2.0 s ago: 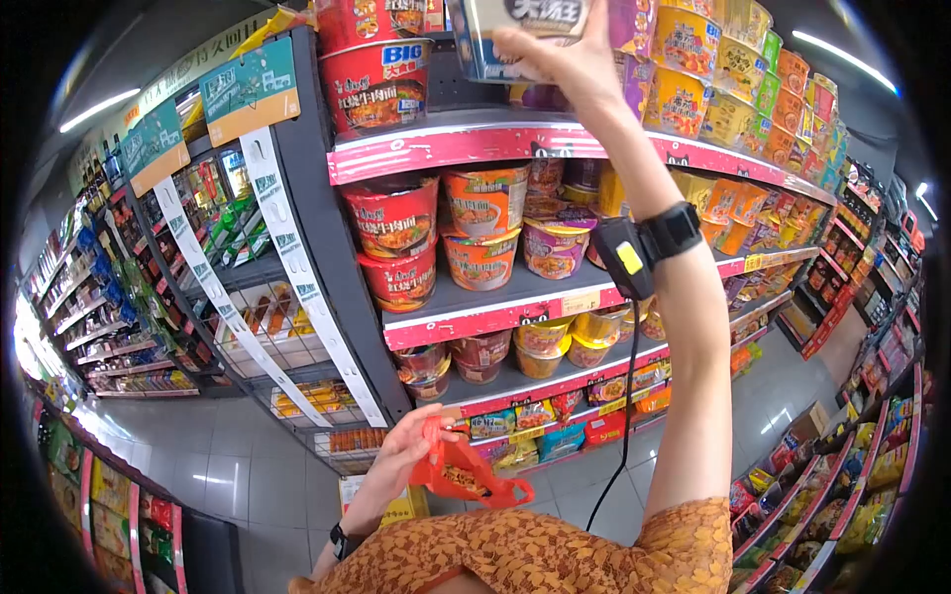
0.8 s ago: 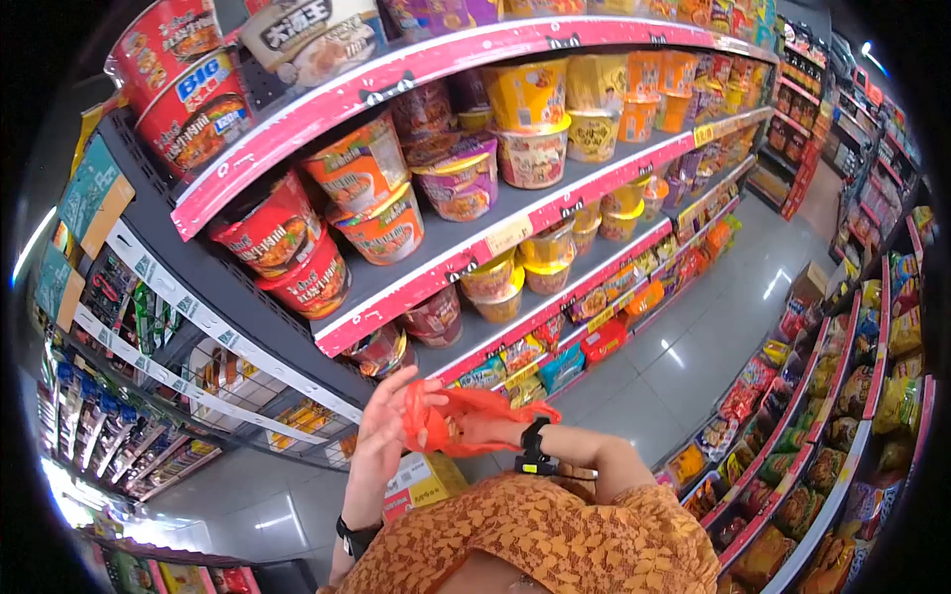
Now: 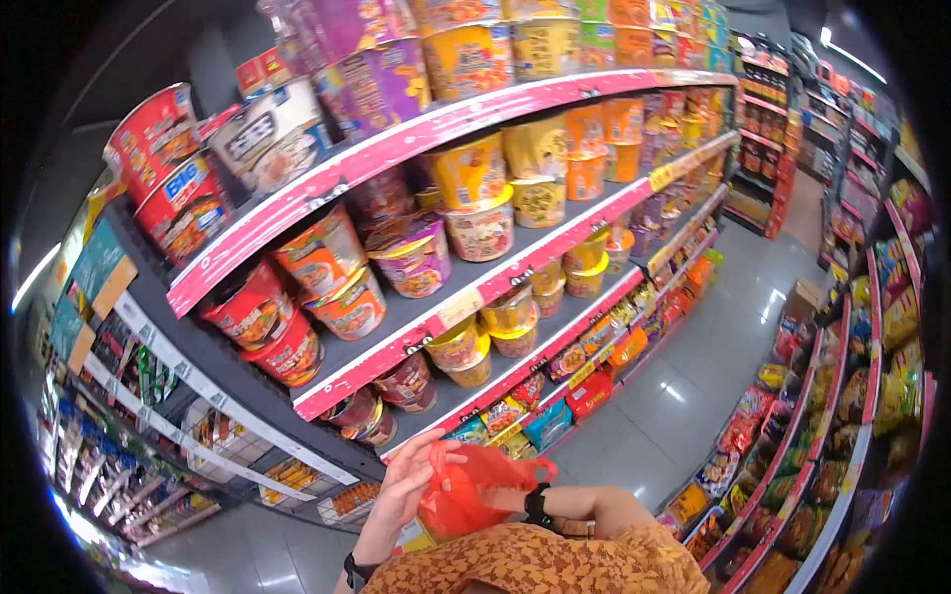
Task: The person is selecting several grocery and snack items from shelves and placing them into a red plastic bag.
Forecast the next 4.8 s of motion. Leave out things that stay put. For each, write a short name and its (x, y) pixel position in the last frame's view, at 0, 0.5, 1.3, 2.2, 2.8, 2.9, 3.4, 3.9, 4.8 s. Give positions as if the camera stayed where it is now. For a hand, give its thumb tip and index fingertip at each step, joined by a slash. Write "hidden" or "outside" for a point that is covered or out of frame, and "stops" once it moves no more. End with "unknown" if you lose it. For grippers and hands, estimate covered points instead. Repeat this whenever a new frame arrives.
red plastic bag: (468, 487) (486, 485) (496, 486) (414, 495) (404, 507) (394, 500) (435, 528) (505, 512) (539, 476)
yellow instant noodle packet: (464, 488) (488, 489) (501, 431) (447, 452) (457, 485) (468, 500) (510, 514) (560, 490) (578, 475)
left hand: (430, 468)/(442, 432) (450, 451)/(448, 427) (453, 447)/(490, 449) (407, 456)/(422, 440) (408, 482)/(412, 494) (422, 501)/(428, 511) (473, 520)/(473, 527) (520, 498)/(523, 502) (570, 474)/(564, 469)
right hand: (478, 508)/(479, 506) (491, 493)/(466, 476) (528, 449)/(499, 413) (471, 467)/(479, 439) (487, 478)/(492, 464) (503, 486)/(499, 482) (549, 499)/(538, 501) (593, 471)/(583, 474) (606, 451)/(600, 457)

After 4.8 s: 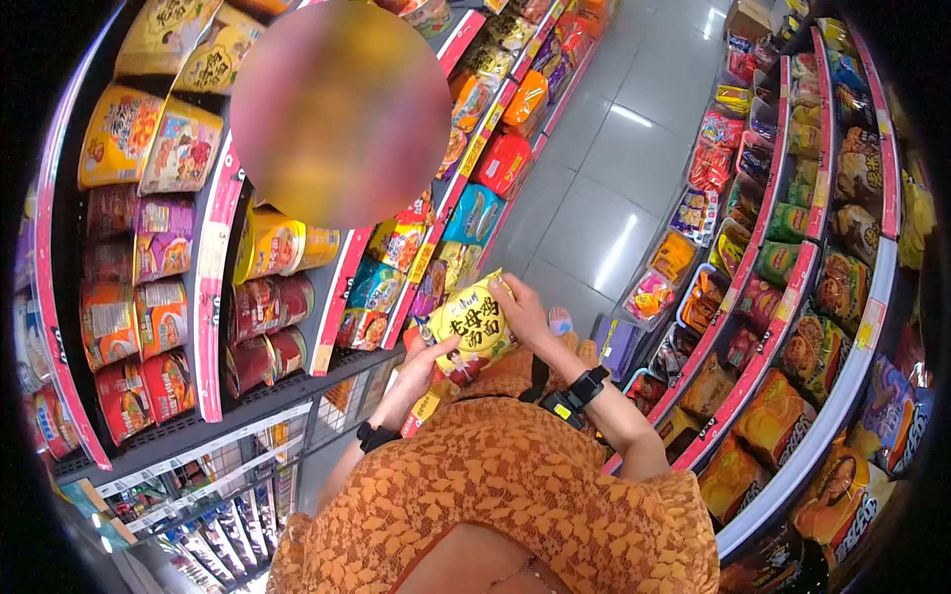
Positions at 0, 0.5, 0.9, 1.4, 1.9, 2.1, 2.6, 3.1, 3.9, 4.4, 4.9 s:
red plastic bag: (421, 350) (508, 341) (431, 211) (532, 142) (592, 74) (587, 70) (570, 77) (543, 109) (556, 102) (545, 89) (548, 95)
yellow instant noodle packet: (471, 327) (487, 293) (483, 213) (515, 95) (553, 40) (547, 40) (532, 49) (514, 87) (503, 85) (502, 79) (497, 77)
yellow instant noodle packet: hidden (491, 61) (491, 61) (491, 61) (491, 61) (491, 61) (491, 61) (491, 61) (495, 64) (482, 62) (487, 34)
left hand: (454, 337)/(455, 321) (455, 287)/(461, 277) (453, 216)/(463, 214) (476, 106)/(498, 115) (526, 54)/(537, 66) (543, 62)/(539, 69) (527, 79)/(522, 80) (507, 113)/(501, 116) (508, 110)/(500, 111) (504, 103)/(496, 104) (500, 97)/(490, 99)
right hand: (495, 283)/(497, 286) (517, 243)/(516, 251) (523, 160)/(528, 173) (569, 104)/(554, 113) (569, 61)/(564, 64) (567, 61)/(562, 63) (552, 65)/(548, 65) (535, 61)/(531, 66) (480, 62)/(473, 50) (466, 72)/(458, 62) (498, 50)/(496, 39)

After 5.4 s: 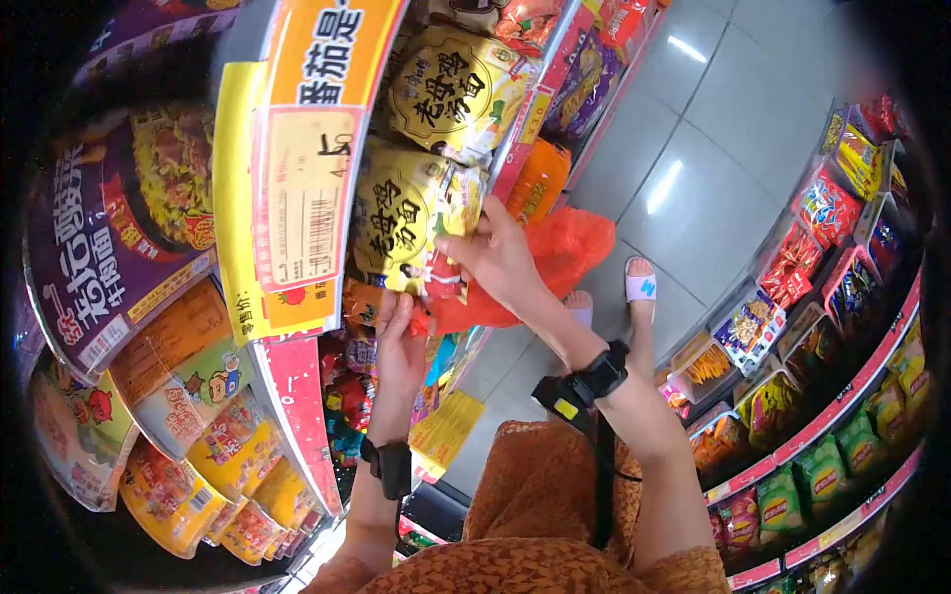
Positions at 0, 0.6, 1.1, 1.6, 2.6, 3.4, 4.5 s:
red plastic bag: (553, 255) (525, 279) (529, 289) (486, 414) (370, 584) outside (378, 569)
yellow instant noodle packet: (413, 223) (417, 213) (426, 208) (426, 208) hidden hidden hidden
left hand: (403, 297)/(402, 271) (415, 310)/(404, 276) (437, 348)/(429, 311) (449, 445)/(445, 403) outside/(367, 587) outside (388, 588)/(389, 581)
right hand: (441, 242)/(453, 202) (435, 254)/(472, 200) (422, 268)/(427, 222) (488, 292)/(477, 257) (337, 564)/(332, 558) outside (357, 545)/(356, 545)

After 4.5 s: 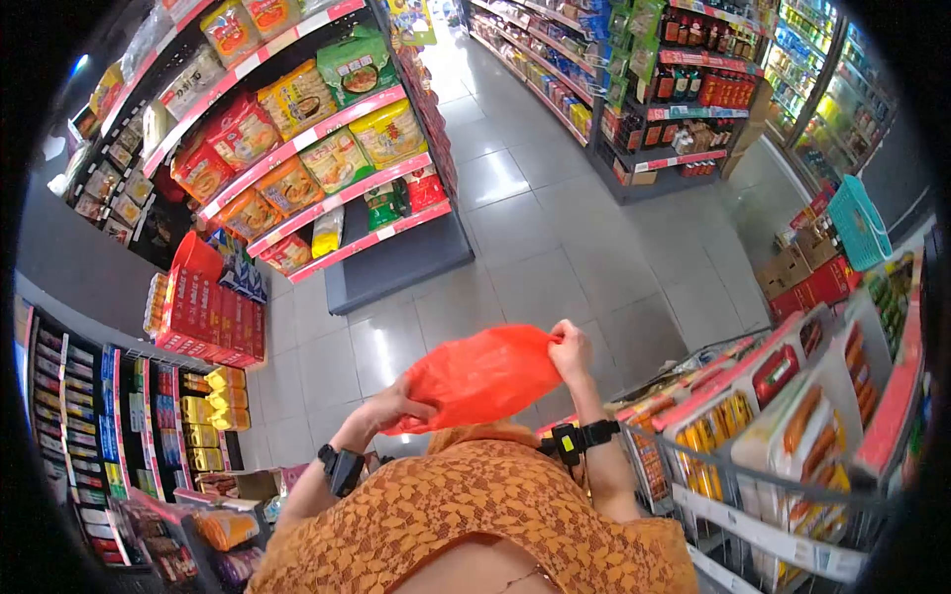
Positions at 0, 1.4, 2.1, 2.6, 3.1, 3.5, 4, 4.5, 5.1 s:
red plastic bag: (480, 377) (517, 76) (485, 24) (450, 5) (422, 4) outside outside outside outside
left hand: (425, 407)/(433, 384) (471, 111)/(479, 112) (448, 59)/(452, 59) (442, 6)/(439, 6) outside outside outside outside outside
right hand: (556, 340)/(556, 332) (534, 49)/(533, 47) outside (439, 0)/outside (435, 1)/outside (429, 0)/(427, 1) outside outside outside

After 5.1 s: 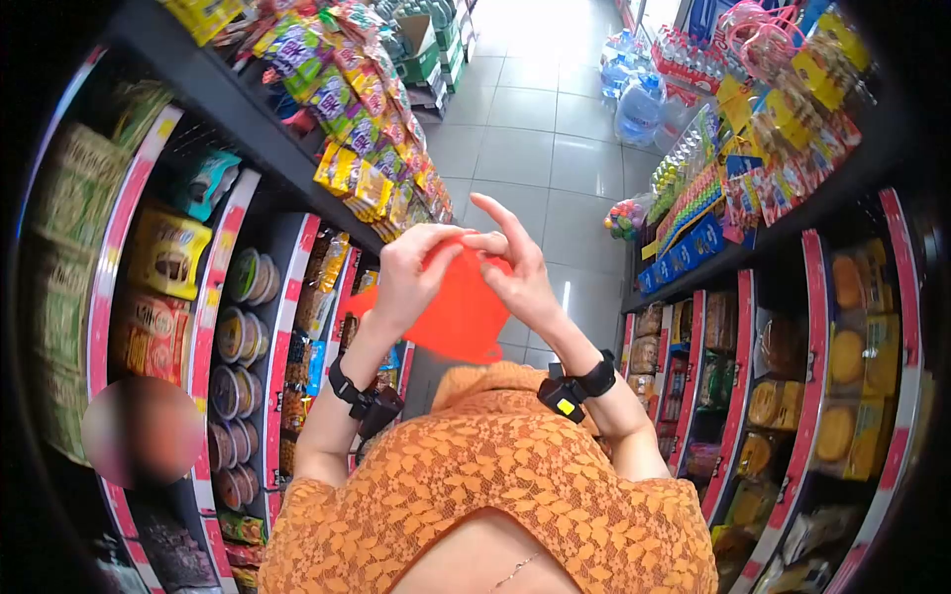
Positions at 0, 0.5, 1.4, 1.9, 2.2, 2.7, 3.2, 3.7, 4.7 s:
red plastic bag: (453, 309) (497, 90) (506, 10) outside outside outside outside outside outside
left hand: (454, 246)/(460, 231) (476, 59)/(479, 59) outside outside outside outside outside outside outside
right hand: (490, 269)/(484, 199) (518, 73)/(508, 39) (563, 26)/(558, 24) outside outside outside outside outside outside

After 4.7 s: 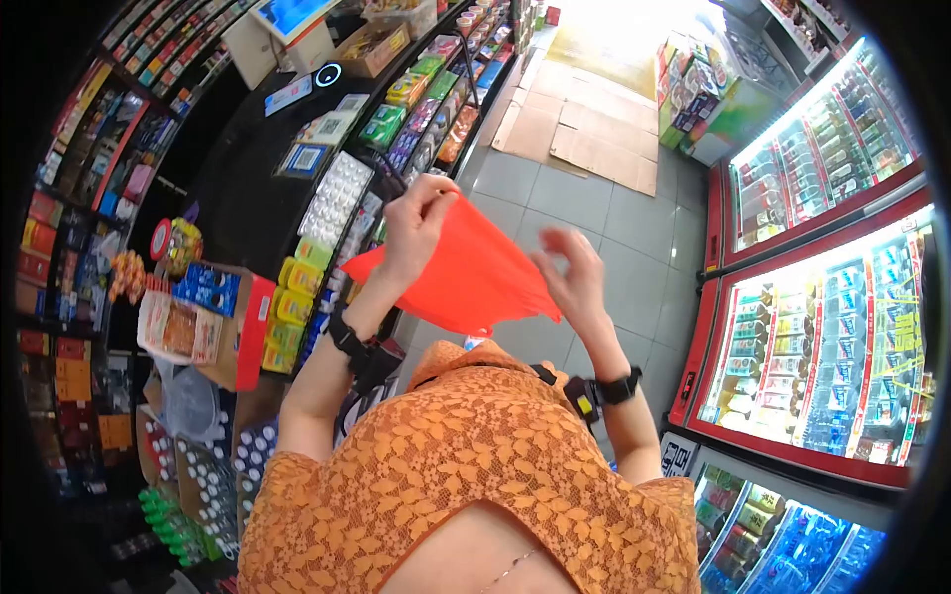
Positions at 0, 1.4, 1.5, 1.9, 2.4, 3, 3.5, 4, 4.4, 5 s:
red plastic bag: (468, 272) (467, 37) (462, 49) (427, 79) (362, 126) (380, 184) (409, 294) (399, 231) (404, 228) (443, 502)
left hand: (448, 196)/(450, 190) (407, 38)/(408, 37) (400, 52)/(401, 52) (369, 94)/(370, 94) (314, 160)/(308, 159) (371, 293)/(350, 310) (383, 375)/(366, 369) (350, 282)/(344, 271) (383, 232)/(384, 223) (457, 569)/(448, 559)
right hand: (534, 254)/(543, 251) (517, 46)/(514, 50) (513, 56)/(514, 60) (498, 76)/(482, 98) (461, 96)/(451, 99) (399, 106)/(394, 113) (383, 197)/(378, 200) (421, 160)/(412, 161) (414, 220)/(382, 226) (423, 379)/(420, 386)

